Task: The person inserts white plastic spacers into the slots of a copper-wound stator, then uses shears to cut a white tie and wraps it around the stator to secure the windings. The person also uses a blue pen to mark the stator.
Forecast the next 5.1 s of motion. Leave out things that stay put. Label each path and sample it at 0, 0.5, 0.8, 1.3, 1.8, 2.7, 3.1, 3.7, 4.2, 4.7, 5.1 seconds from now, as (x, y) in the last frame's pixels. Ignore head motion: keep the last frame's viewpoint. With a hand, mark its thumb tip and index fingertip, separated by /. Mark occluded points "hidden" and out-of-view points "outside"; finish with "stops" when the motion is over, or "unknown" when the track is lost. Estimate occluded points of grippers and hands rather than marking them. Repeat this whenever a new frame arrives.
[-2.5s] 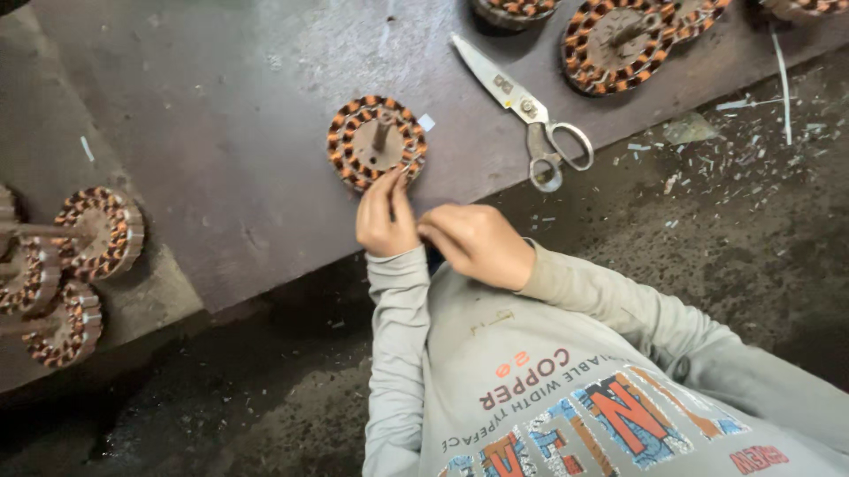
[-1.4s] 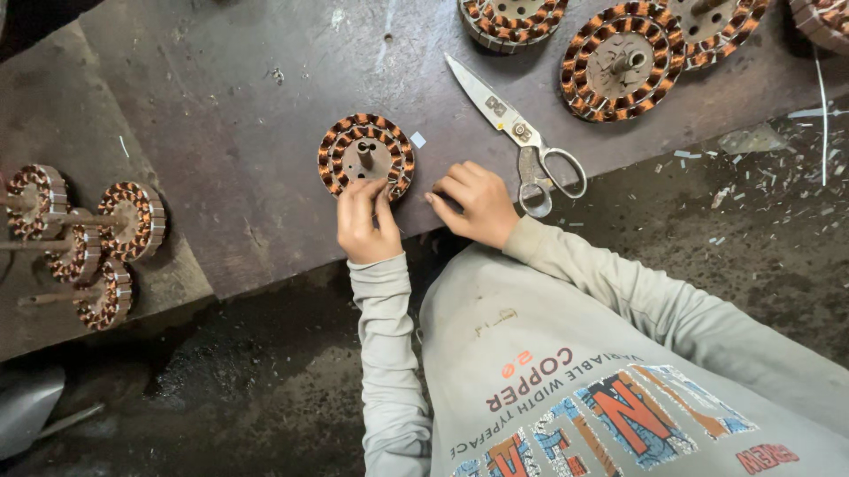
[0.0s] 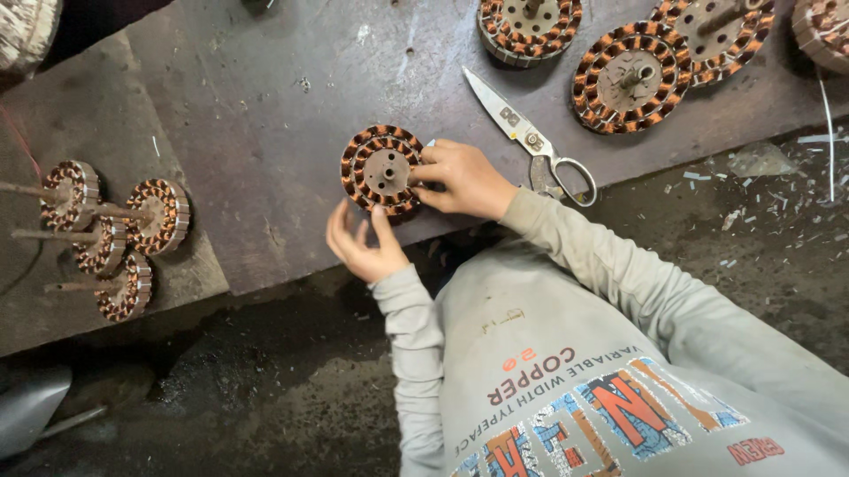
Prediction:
copper-wound stator with shaft: (385, 172) (377, 171) (373, 172) (366, 175) (347, 185) (354, 177) (342, 176) (327, 182) (327, 176) stops
left hand: (382, 209)/(353, 202) (387, 201)/(348, 190) (381, 199)/(345, 188) (372, 200)/(344, 188) (361, 211)/(362, 196) (378, 202)/(369, 190) (389, 200)/(376, 190) (400, 201)/(384, 190) (401, 197)/(386, 186) (401, 197)/(386, 186) (405, 194)/(393, 182)
right hand: (421, 194)/(411, 180) (419, 192)/(409, 178) (417, 189)/(410, 174) (412, 188)/(398, 168) (412, 213)/(399, 188) (400, 204)/(398, 192) (408, 209)/(393, 194) (402, 207)/(387, 196) (403, 204)/(390, 190) stops

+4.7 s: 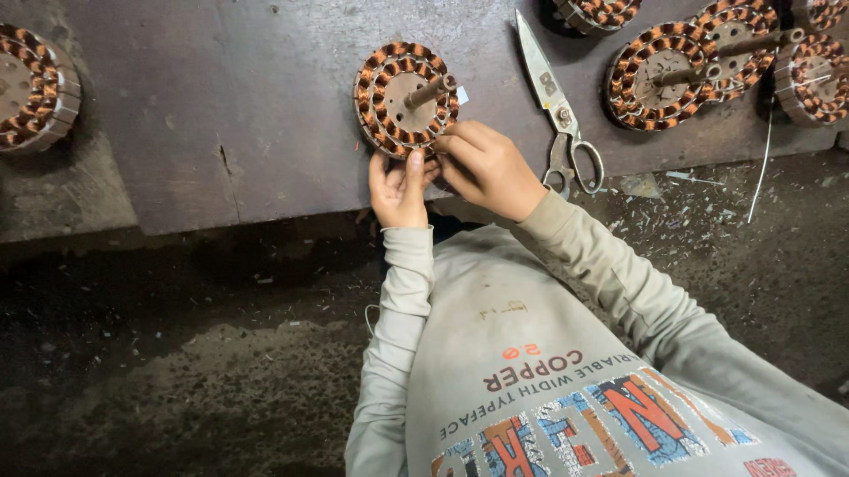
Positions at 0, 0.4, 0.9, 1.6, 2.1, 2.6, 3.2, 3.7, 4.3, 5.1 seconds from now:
copper-wound stator with shaft: (406, 101) (410, 102) (427, 116) (446, 171) stops
left hand: (415, 157)/(390, 139) (419, 155)/(399, 137) (398, 151)/(392, 141) (272, 238)/(254, 226) outside outside unknown
right hand: (446, 165)/(440, 144) (451, 163)/(443, 142) (470, 180)/(475, 161) (402, 280)/(402, 270) (329, 263)/(336, 254) (278, 248)/(294, 238) (296, 252)/(319, 249) (278, 190)/(294, 185) (312, 185)/(321, 174) (319, 182)/(332, 177)

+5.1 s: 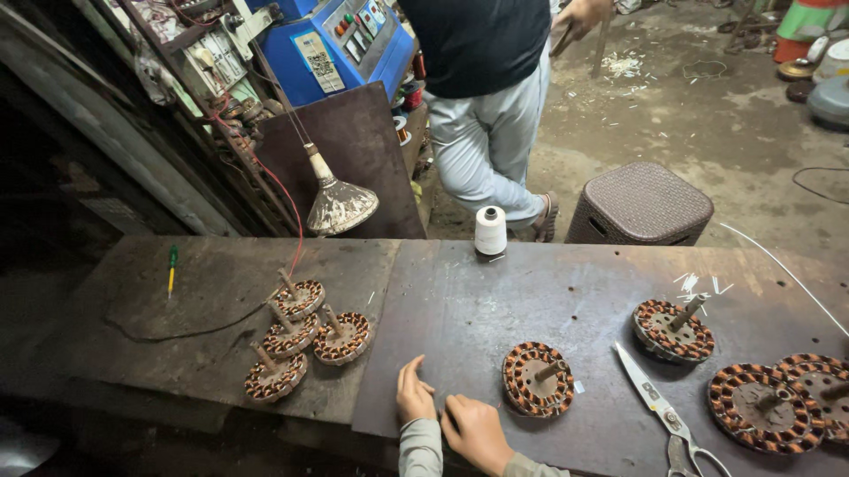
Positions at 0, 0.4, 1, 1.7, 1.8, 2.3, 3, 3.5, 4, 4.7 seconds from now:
left hand: (418, 382)/(422, 357) (420, 379)/(431, 369) (422, 371)/(429, 365) (436, 357)/(441, 351) (440, 356)/(445, 350) (435, 352)/(441, 345) (434, 365)/(435, 355) (434, 360)/(436, 354) (422, 363)/(422, 360) (432, 382)/(431, 376)
right hand: (443, 415)/(453, 414) (443, 410)/(453, 409) (439, 409)/(449, 407) (453, 207)/(438, 220) (430, 132)/(414, 146) (261, 72)/(268, 66) (447, 390)/(451, 372) (442, 388)/(445, 374) (474, 273)/(444, 280) (470, 317)/(483, 299)

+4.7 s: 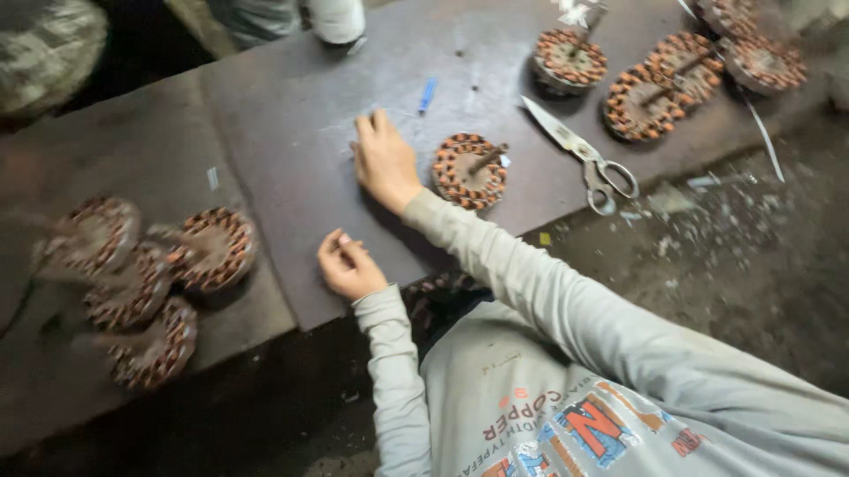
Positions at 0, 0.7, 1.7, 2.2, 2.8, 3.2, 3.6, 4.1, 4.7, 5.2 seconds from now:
copper-wound stator with shaft: (468, 171) (468, 171) (439, 200) (433, 202) (431, 202) (429, 205) stops
blue-handled screwdriver: (427, 98) hidden (515, 212) (503, 206) (497, 222) (481, 211) (488, 203) (495, 201) (487, 217) (495, 196)
left hand: (343, 237)/(339, 231) (375, 251)/(361, 244) (458, 252)/(429, 244) (457, 244)/(437, 242) (457, 243)/(437, 241) (459, 243)/(437, 241) (459, 242)/(436, 239) stops
right hand: (355, 145)/(364, 116) (398, 205)/(380, 153) (494, 225)/(503, 213) (480, 223)/(494, 208) (474, 227)/(489, 216) (465, 219)/(474, 207) (467, 214)/(476, 204) (474, 216)/(485, 202) (469, 223)/(478, 212) (474, 214)/(485, 198)

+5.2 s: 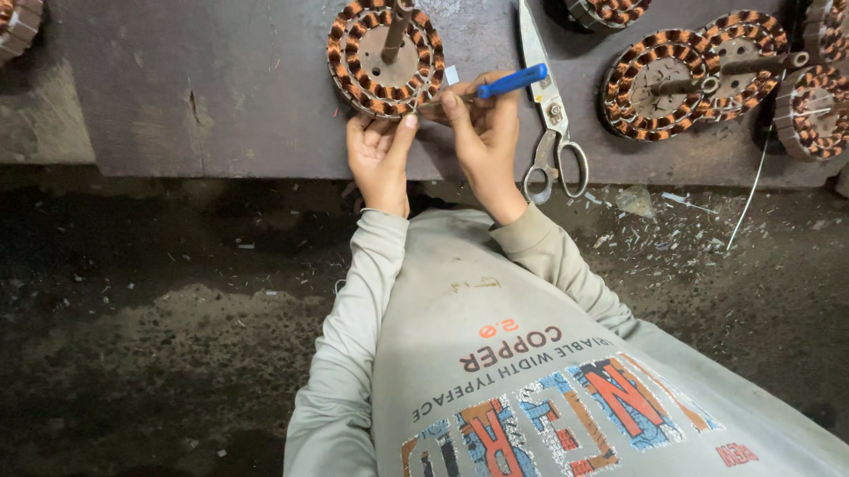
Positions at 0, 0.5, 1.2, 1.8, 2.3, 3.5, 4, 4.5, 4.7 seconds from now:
blue-handled screwdriver: (488, 90) (489, 92) (488, 91) (480, 89) (476, 95) (460, 120) (450, 118) (441, 89) (437, 78)
left hand: (410, 124)/(380, 105) (409, 123)/(380, 105) (404, 124)/(378, 104) (395, 120)/(378, 106) (393, 114)/(378, 103) (408, 121)/(377, 102) stops
right hand: (449, 101)/(473, 85) (450, 100)/(474, 87) (449, 100)/(472, 90) (442, 100)/(464, 86) (435, 104)/(457, 90) (421, 122)/(441, 113) (414, 118)/(430, 110) (406, 102)/(419, 87) (408, 98)/(421, 77)

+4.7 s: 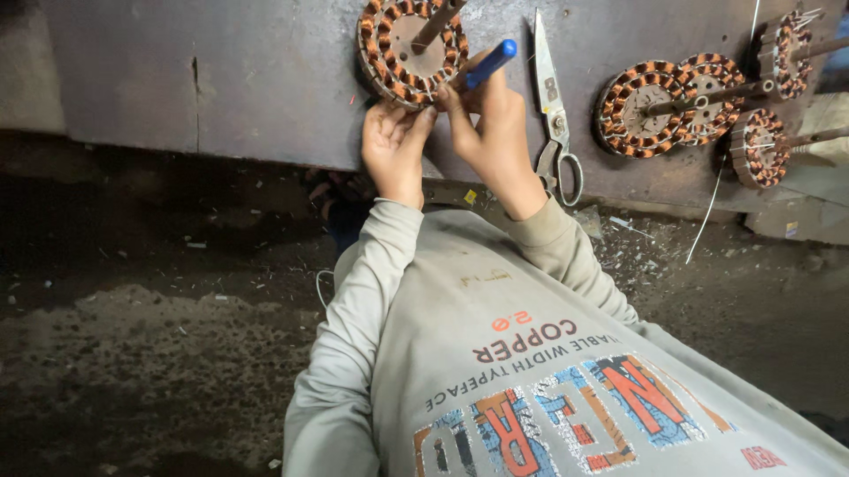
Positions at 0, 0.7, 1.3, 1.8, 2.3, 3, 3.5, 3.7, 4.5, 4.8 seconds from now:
copper-wound stator with shaft: (413, 49) (413, 50) (421, 48) (429, 47) (432, 45) (440, 46) (432, 66) (435, 65) (439, 42) (441, 38)
blue-handled screwdriver: (478, 74) (499, 94) (509, 113) (497, 74) stops
left hand: (428, 117)/(402, 96) (429, 117)/(399, 97) (423, 114)/(407, 96) (425, 110)/(408, 91) (427, 109)/(409, 90) (433, 109)/(415, 92) (415, 129)/(399, 106) (413, 129)/(398, 108) (417, 108)/(402, 84) (419, 104)/(402, 80)
right hand: (447, 89)/(465, 71) (464, 93)/(485, 84) (486, 129)/(502, 123) (457, 101)/(469, 98) (462, 108)/(463, 92) (473, 114)/(474, 88) (464, 138)/(463, 119) (467, 153)/(468, 120) (459, 127)/(464, 106) (463, 125)/(477, 99)

